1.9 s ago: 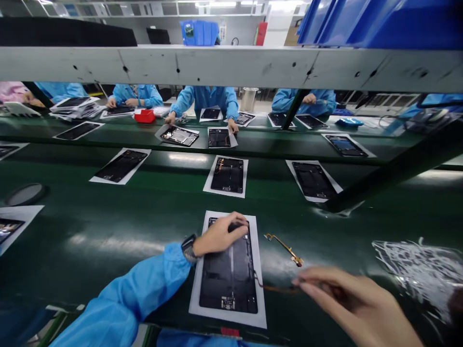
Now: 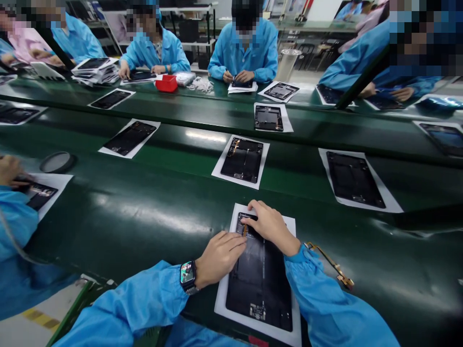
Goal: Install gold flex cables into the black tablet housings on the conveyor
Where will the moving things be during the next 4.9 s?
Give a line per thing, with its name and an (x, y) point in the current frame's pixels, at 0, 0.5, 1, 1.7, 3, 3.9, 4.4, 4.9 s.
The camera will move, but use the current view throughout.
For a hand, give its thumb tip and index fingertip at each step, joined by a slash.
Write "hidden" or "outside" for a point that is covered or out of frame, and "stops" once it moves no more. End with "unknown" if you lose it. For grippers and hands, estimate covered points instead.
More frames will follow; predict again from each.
gold flex cable: (245, 232) (249, 228) (251, 228) (251, 233) (229, 236) (210, 235) (216, 239) (219, 238)
left hand: (241, 250)/(247, 249) (241, 254)/(248, 250) (242, 255)/(248, 250) (245, 261)/(247, 246) (239, 264)/(246, 244) (237, 262)/(245, 240) stops
right hand: (244, 219)/(250, 212) (245, 220)/(250, 211) (245, 219)/(251, 211) (255, 212)/(252, 211) (251, 260)/(246, 257) (245, 262)/(238, 256) (243, 255)/(237, 253) (240, 258)/(235, 257)

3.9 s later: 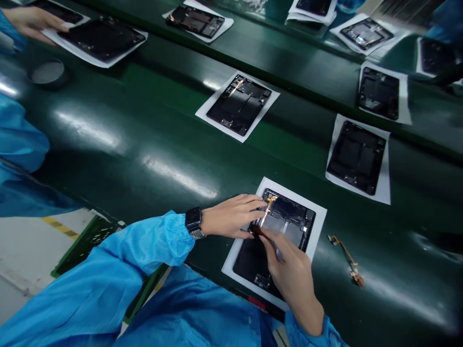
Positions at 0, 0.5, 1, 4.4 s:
black tablet housing on white sheet: (357, 157) (357, 157) (357, 157) (295, 230)
gold flex cable: (265, 215) (265, 217) (266, 214) (224, 70)
gold flex cable: (347, 258) (347, 258) (347, 258) (304, 223)
left hand: (253, 236)/(269, 217) (253, 237)/(269, 216) (250, 237)/(266, 216) (300, 252)/(312, 236)
right hand: (266, 240)/(260, 233) (265, 233)/(256, 228) (262, 234)/(253, 231) (331, 226)/(321, 222)

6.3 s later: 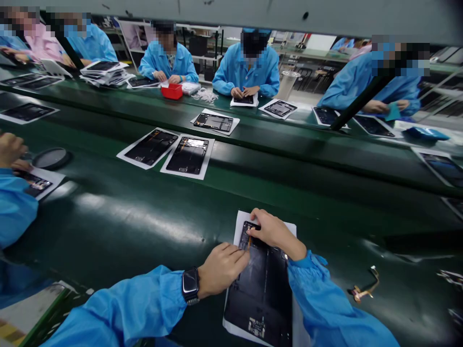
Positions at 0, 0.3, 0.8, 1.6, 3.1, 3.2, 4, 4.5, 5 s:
left hand: (246, 260)/(249, 257) (247, 262)/(250, 258) (247, 264)/(249, 262) (247, 265)/(249, 262) (234, 256)/(246, 238) (233, 256)/(245, 234) (237, 275)/(246, 242) stops
right hand: (251, 230)/(253, 221) (252, 227)/(254, 222) (252, 229)/(254, 221) (251, 229)/(255, 221) (252, 268)/(250, 269) (249, 267)/(248, 269) (248, 267)/(245, 265) (244, 263)/(241, 264) (248, 266)/(246, 268)

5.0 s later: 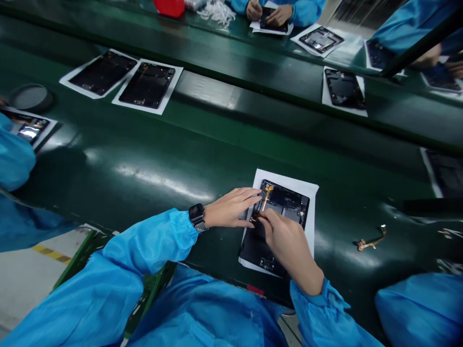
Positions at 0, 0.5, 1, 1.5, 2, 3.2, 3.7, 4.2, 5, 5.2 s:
black tablet housing on white sheet: (275, 229) (275, 229) (256, 224) (239, 131) (217, 111) stops
black tablet housing on white sheet: (446, 174) (446, 174) (446, 174) (446, 174) (446, 174) hidden hidden (286, 231) stops
gold flex cable: (265, 201) (264, 201) (246, 198) (229, 126) (185, 86) stops
gold flex cable: (373, 241) (373, 241) (371, 237) (368, 234) (360, 232) (348, 220) (426, 254) (391, 260) (271, 196) (270, 196)
left hand: (253, 227)/(265, 200) (255, 228)/(267, 200) (279, 181)/(277, 176) (268, 88)/(267, 95) (358, 130)/(347, 133) unknown
right hand: (265, 218)/(263, 220) (273, 216)/(267, 212) (363, 246)/(360, 244) (368, 244)/(355, 243) (362, 242)/(347, 239) outside outside outside (277, 185)/(274, 186) (273, 184)/(272, 181)

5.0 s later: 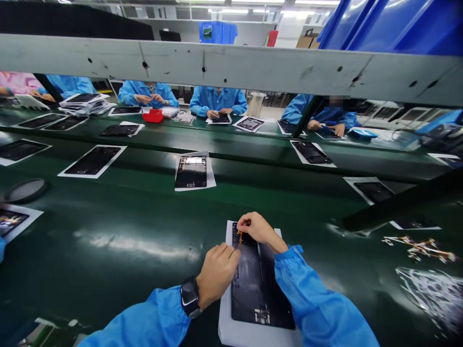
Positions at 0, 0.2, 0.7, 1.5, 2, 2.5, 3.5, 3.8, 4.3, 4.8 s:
left hand: (236, 256)/(237, 260) (238, 254)/(240, 253) (240, 255)/(242, 254) (241, 259)/(246, 256) (242, 261)/(246, 258) (241, 262)/(245, 259) (239, 274)/(243, 265) (234, 267)/(239, 245) (234, 269)/(237, 250) (234, 270)/(237, 250)
right hand: (241, 228)/(239, 229) (239, 227)/(238, 226) (238, 233)/(241, 222) (239, 230)/(243, 221) (240, 230)/(244, 222) (239, 230)/(244, 222) (260, 256)/(259, 258) (246, 261)/(244, 264) (243, 263)/(239, 266) (243, 266)/(239, 265)

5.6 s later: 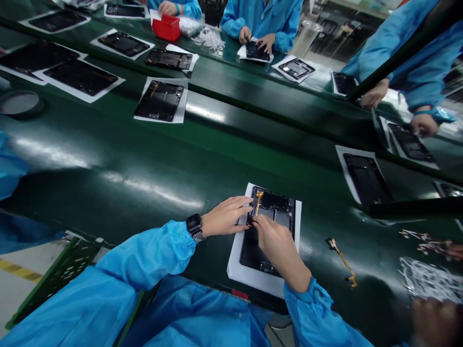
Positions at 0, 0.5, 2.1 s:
black tablet housing on white sheet: (268, 232) (268, 232) (254, 132)
gold flex cable: (343, 261) (343, 261) (359, 238)
left hand: (248, 227)/(255, 211) (260, 204)/(263, 195) (280, 103)/(270, 109)
right hand: (260, 224)/(254, 225) (294, 216)/(286, 215) (383, 241)/(372, 239)

